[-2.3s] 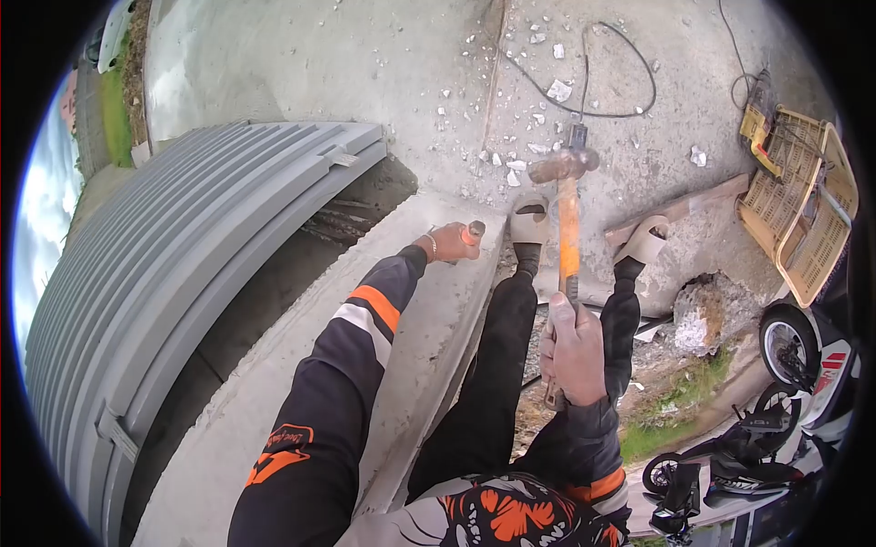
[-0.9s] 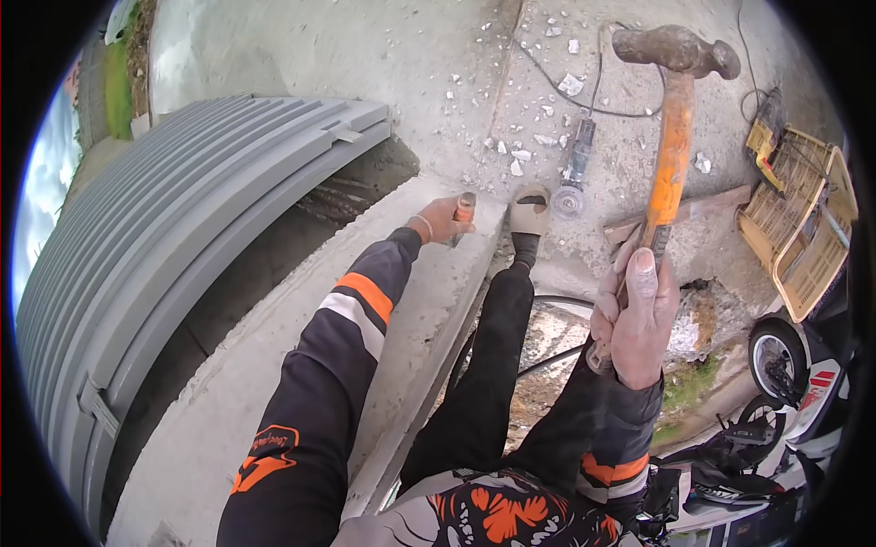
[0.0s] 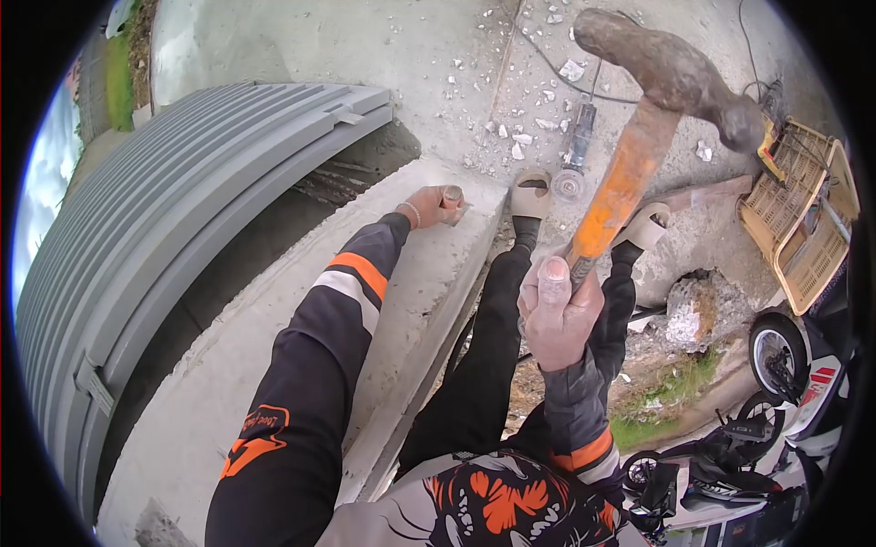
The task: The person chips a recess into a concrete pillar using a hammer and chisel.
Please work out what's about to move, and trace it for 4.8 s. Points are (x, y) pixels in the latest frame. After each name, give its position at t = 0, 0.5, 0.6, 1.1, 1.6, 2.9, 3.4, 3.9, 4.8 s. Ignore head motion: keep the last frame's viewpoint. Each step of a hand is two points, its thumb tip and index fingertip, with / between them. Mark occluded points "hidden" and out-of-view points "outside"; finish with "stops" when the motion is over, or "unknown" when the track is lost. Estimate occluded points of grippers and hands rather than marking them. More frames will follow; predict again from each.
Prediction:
ball-peen hammer with orange handle: (612, 205) (587, 220) (589, 220) (505, 204) (502, 218) (799, 243) (662, 249) (795, 236) (515, 226)
steel chisel with orange grip: (450, 204) (450, 163) (456, 176) (460, 187) (463, 189) (480, 191) (488, 158) (474, 185) (479, 187)
left hand: (458, 215)/(458, 207) (463, 176)/(455, 171) (467, 184)/(458, 178) (470, 201)/(463, 192) (473, 202)/(466, 192) (485, 204)/(479, 190) (498, 170)/(485, 160) (483, 199)/(474, 186) (487, 200)/(479, 186)
right hand: (537, 260)/(533, 271) (576, 259)/(571, 272) (581, 257)/(574, 274) (508, 245)/(521, 248) (505, 254)/(518, 264) (751, 240)/(707, 238) (645, 271)/(635, 292) (769, 261)/(727, 267) (512, 262)/(516, 271)

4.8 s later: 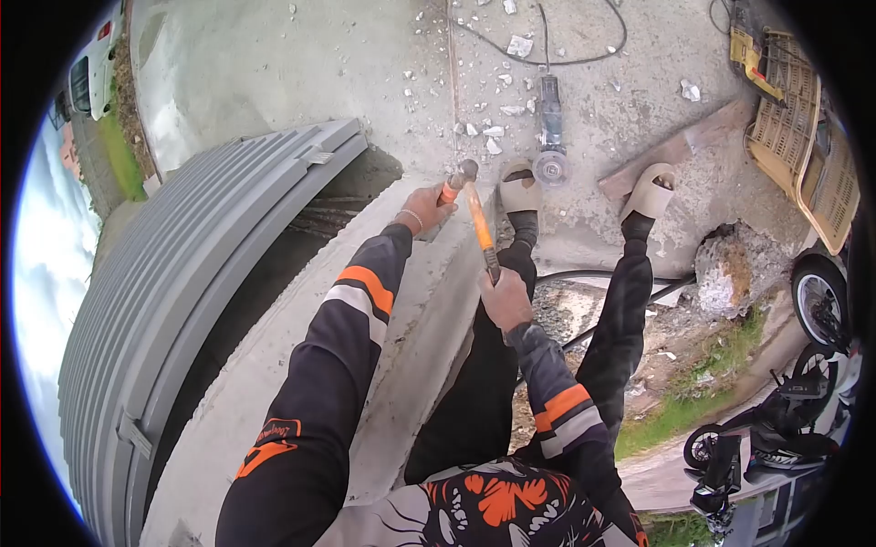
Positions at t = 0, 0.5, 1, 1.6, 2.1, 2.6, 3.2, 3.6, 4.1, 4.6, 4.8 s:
ball-peen hammer with orange handle: (482, 230) (644, 195) (519, 222) (497, 231) (497, 234) (654, 214) (823, 220) (593, 159) (597, 171) (573, 224) (787, 202)
steel chisel with orange grip: (446, 196) (449, 191) (452, 200) (454, 202) (456, 201) (444, 170) (446, 198) (449, 198) (459, 198) stops
left hand: (456, 207)/(446, 195) (457, 204)/(446, 191) (460, 212)/(454, 196) (461, 215)/(456, 199) (467, 214)/(461, 200) (454, 183)/(442, 169) (454, 211)/(447, 195) (455, 208)/(450, 193) (463, 216)/(458, 200) stops
right hand: (484, 269)/(495, 277) (627, 235)/(624, 268) (507, 255)/(513, 268) (491, 271)/(494, 289) (491, 279)/(496, 292) (640, 248)/(625, 267) (762, 244)/(699, 239) (576, 219)/(565, 256) (581, 229)/(577, 262) (562, 271)/(562, 295) (748, 234)/(721, 262)

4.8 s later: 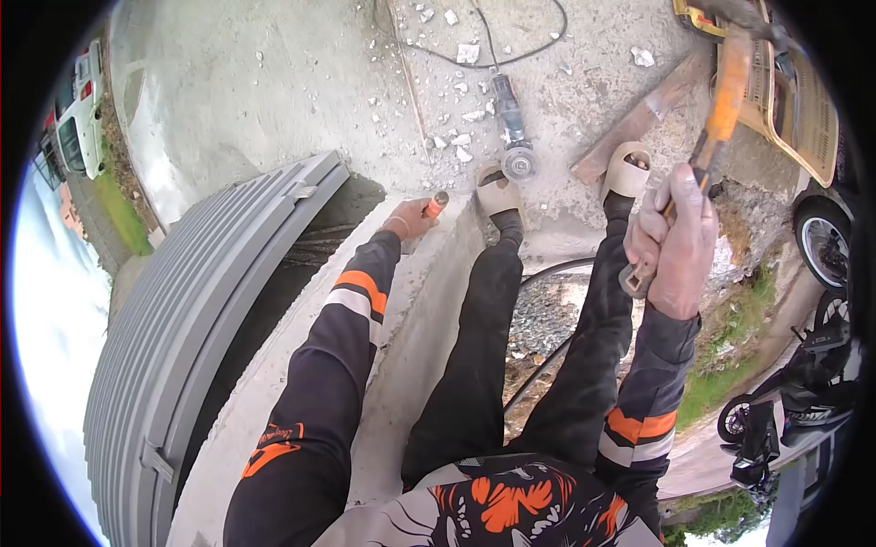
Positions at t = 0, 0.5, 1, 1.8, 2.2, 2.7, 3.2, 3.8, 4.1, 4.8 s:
ball-peen hammer with orange handle: (721, 116) (603, 157) (542, 182) (647, 171) (700, 160) (784, 204) (798, 189) (726, 202) (618, 170) (623, 203)
left hand: (437, 221)/(432, 209) (437, 223)/(433, 209) (439, 223)/(437, 208) (441, 204)/(438, 194) (441, 217)/(441, 205) (443, 220)/(440, 209) (443, 224)/(440, 212) (444, 219)/(441, 209) (445, 222)/(442, 211) (448, 201)/(440, 192)
right hand: (686, 165)/(665, 204) (579, 220)/(583, 238) (540, 241)/(535, 257) (627, 221)/(618, 232) (665, 211)/(668, 196) (728, 182)/(691, 202) (734, 159)/(706, 178) (651, 174)/(633, 179) (596, 221)/(605, 237) (595, 246)/(600, 254)

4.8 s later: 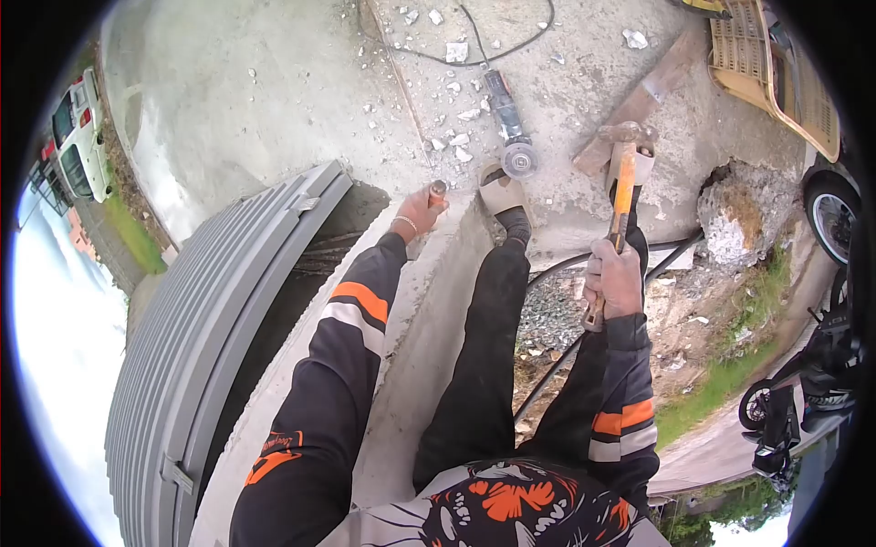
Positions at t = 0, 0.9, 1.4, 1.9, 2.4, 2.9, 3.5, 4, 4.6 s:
ball-peen hammer with orange handle: (623, 196) (624, 149) (646, 143) hidden hidden (770, 75) (655, 175) (479, 242) (522, 228)
steel chisel with orange grip: (435, 198) (420, 213) (426, 215) (430, 218) (431, 217) (433, 219) (420, 225) stops
left hand: (447, 204)/(439, 195) (426, 221)/(422, 211) (432, 223)/(428, 212) (434, 228)/(432, 218) (437, 227)/(434, 215) (438, 228)/(434, 218) (427, 235)/(426, 225) (428, 237)/(433, 229) (431, 238)/(432, 230)
right hand: (596, 243)/(602, 250) (596, 208)/(605, 235) (557, 165)/(536, 197) (706, 83)/(690, 114) (769, 81)/(762, 99) (702, 121)/(708, 148) (618, 248)/(624, 253) (468, 296)/(476, 304) (507, 288)/(509, 300)

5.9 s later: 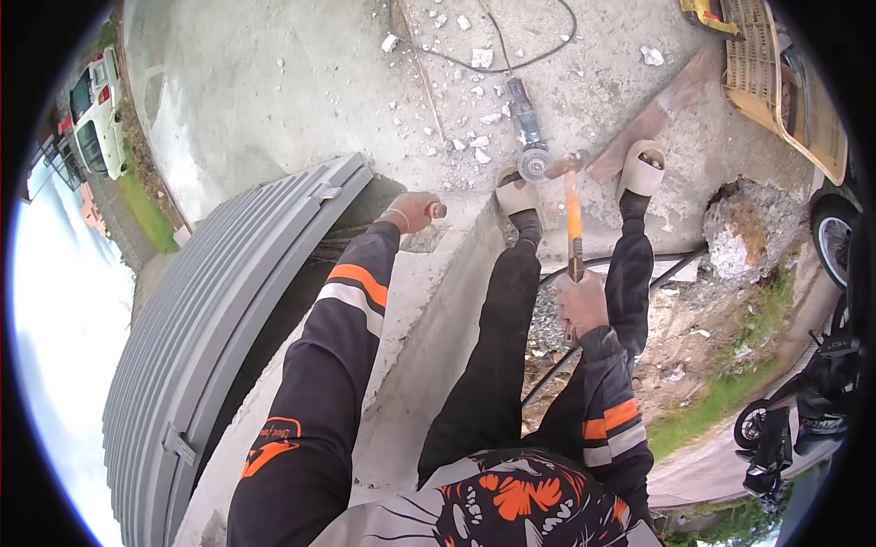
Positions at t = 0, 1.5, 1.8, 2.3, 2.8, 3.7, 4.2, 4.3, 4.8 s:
ball-peen hammer with orange handle: (574, 223) (687, 115) (506, 217) (571, 194) (557, 188) (250, 183) (334, 110) (367, 102) (402, 150)
steel chisel with orange grip: (433, 212) (458, 207) (456, 210) (391, 209) (376, 208) (430, 261) (335, 254) (338, 242) (381, 217)
left hand: (434, 210)/(433, 203) (464, 218)/(461, 207) (459, 217)/(455, 207) (403, 204)/(399, 203) (387, 201)/(379, 202) (435, 252)/(432, 250) (331, 239)/(339, 246) (339, 230)/(342, 237) (393, 213)/(386, 210)
right hand: (559, 280)/(567, 285) (602, 162)/(606, 177) (500, 264)/(504, 271) (563, 246)/(572, 252) (558, 239)/(572, 257) (284, 261)/(316, 260) (339, 119)/(373, 121) (372, 111)/(408, 116) (408, 161)/(434, 175)

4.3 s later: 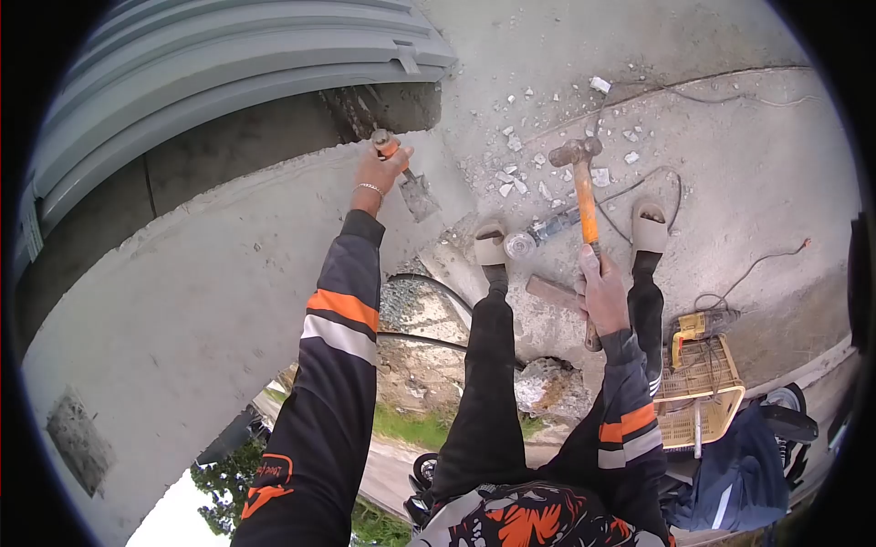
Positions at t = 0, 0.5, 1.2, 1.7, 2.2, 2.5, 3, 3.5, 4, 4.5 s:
ball-peen hammer with orange handle: (589, 223) (535, 226) (514, 175) (494, 238) (545, 176) (567, 159) (483, 258) (582, 180) (462, 180) (454, 185)
steel chisel with orange grip: (390, 150) (428, 161) (432, 163) (424, 159) (434, 167) (432, 164) (430, 158) (422, 164) (417, 165) (414, 166)
left hand: (407, 149)/(395, 148) (440, 176)/(436, 161) (438, 177)/(435, 161) (433, 171)/(427, 157) (440, 179)/(438, 162) (438, 174)/(437, 157) (438, 168)/(434, 155) (428, 176)/(426, 161) (419, 175)/(421, 161) (418, 178)/(418, 163)
right hand: (585, 247)/(580, 269) (532, 247)/(523, 263) (508, 199)/(493, 227) (491, 256)/(487, 280) (514, 184)/(503, 194) (557, 181)/(539, 208) (480, 278)/(475, 299) (574, 204)/(560, 236) (450, 204)/(459, 215) (444, 207)/(456, 225)

